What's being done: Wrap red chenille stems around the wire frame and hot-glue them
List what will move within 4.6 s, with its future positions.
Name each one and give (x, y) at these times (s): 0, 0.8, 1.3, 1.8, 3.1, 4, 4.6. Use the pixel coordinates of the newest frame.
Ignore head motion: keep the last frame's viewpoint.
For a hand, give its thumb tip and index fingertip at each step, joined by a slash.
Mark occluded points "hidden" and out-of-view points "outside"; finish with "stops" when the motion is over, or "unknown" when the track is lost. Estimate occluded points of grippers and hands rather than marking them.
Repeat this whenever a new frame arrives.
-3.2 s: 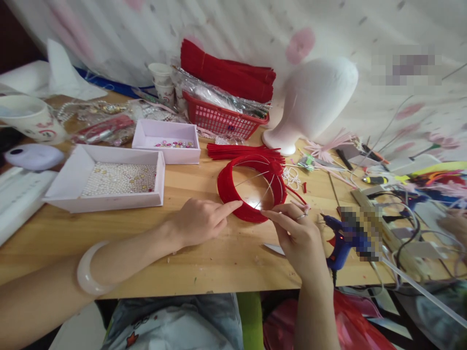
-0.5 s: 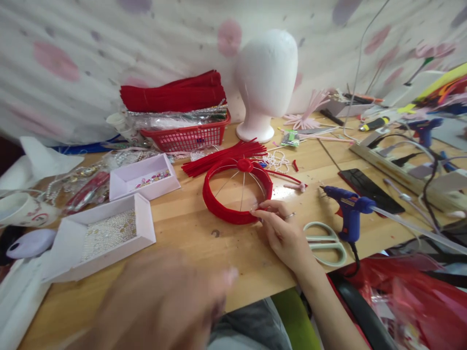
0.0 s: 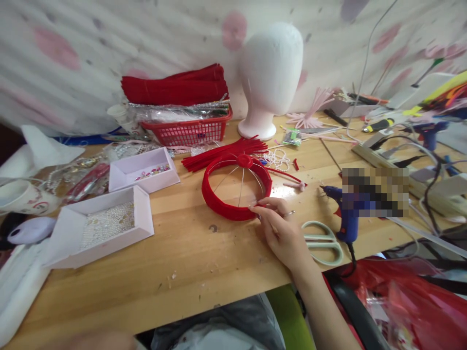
right hand: (266, 215)/(251, 210) (267, 215)/(251, 208) (267, 215)/(252, 208) (267, 215)/(252, 208) (263, 214)/(252, 208) (262, 214)/(251, 209) (270, 211)/(261, 201)

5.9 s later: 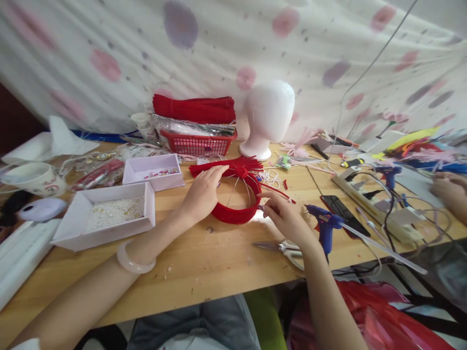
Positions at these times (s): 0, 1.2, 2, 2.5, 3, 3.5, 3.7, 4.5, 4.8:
left hand: (213, 183)/(230, 168) (212, 218)/(219, 211) (210, 220)/(217, 210) (213, 216)/(215, 210) (202, 212)/(214, 207) (206, 211)/(215, 207) (205, 216)/(212, 205) (198, 207)/(204, 192) (194, 209)/(204, 192)
right hand: (263, 205)/(257, 199) (247, 222)/(244, 218) (258, 231)/(234, 222) (254, 229)/(233, 224) (256, 231)/(233, 223) (253, 229)/(233, 222) stops

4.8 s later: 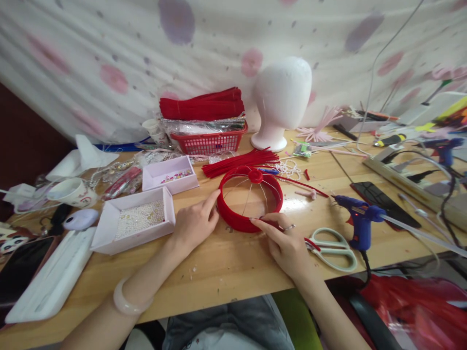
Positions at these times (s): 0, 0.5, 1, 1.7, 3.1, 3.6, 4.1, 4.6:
blue hot glue gun: (361, 216) (361, 216) (361, 216) (361, 216) (361, 216) (361, 216) (392, 232) (275, 246)
single red chenille stem: (308, 241) (307, 242) (307, 243) (309, 249) hidden (249, 265) (239, 254) (243, 257)
left hand: (210, 210)/(219, 192) (208, 201)/(211, 191) (211, 197)/(208, 203) (215, 195)/(211, 184) (233, 235)/(241, 226) (229, 232)/(238, 223) (232, 245)/(246, 240) (235, 251)/(251, 245)
right hand: (271, 230)/(250, 220) (271, 229)/(249, 220) (270, 229)/(250, 219) (265, 228)/(248, 219) (264, 244)/(251, 228) (353, 227)/(389, 227) (353, 228)/(361, 228) (268, 254)/(273, 247)

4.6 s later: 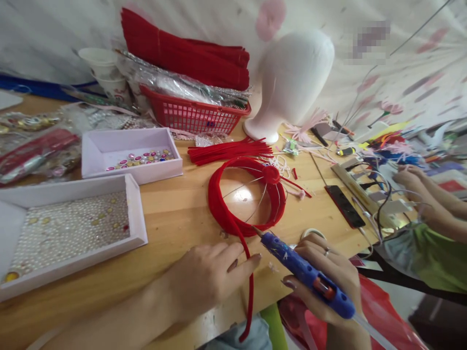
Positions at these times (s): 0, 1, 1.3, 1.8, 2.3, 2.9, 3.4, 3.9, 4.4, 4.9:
blue hot glue gun: (306, 272) (297, 267) (295, 267) (297, 266) (300, 265) (308, 266) (336, 233) (352, 215) stops
single red chenille stem: (251, 277) (239, 288) (239, 288) (239, 289) (239, 288) (251, 279) (269, 280) (282, 275) (269, 241) hidden
left hand: (241, 271)/(257, 258) (233, 265)/(240, 264) (231, 264)/(240, 263) (229, 266)/(240, 262) (229, 265)/(239, 262) (236, 266)/(256, 254) (248, 283)/(267, 269) (233, 262)/(264, 248) (241, 264)/(267, 250) (254, 295)/(273, 288)
right hand: (282, 271)/(290, 264) (274, 269)/(285, 265) (272, 268)/(284, 266) (272, 268)/(282, 261) (274, 264)/(283, 257) (281, 261)/(288, 253) unknown

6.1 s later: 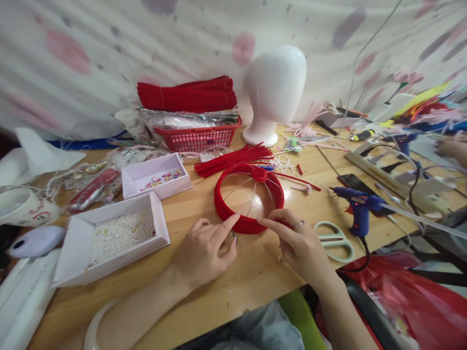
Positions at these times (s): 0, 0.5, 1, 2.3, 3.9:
red chenille-wrapped round wire frame: (249, 198) (249, 197) (250, 199) (250, 200) (243, 206)
left hand: (231, 237)/(241, 216) (229, 235)/(240, 217) (229, 238)/(244, 219) (226, 237)/(240, 213) (234, 248)/(242, 232)
right hand: (286, 230)/(257, 221) (284, 232)/(257, 221) (278, 231)/(253, 222) (277, 226)/(265, 224) (256, 233)/(246, 234)

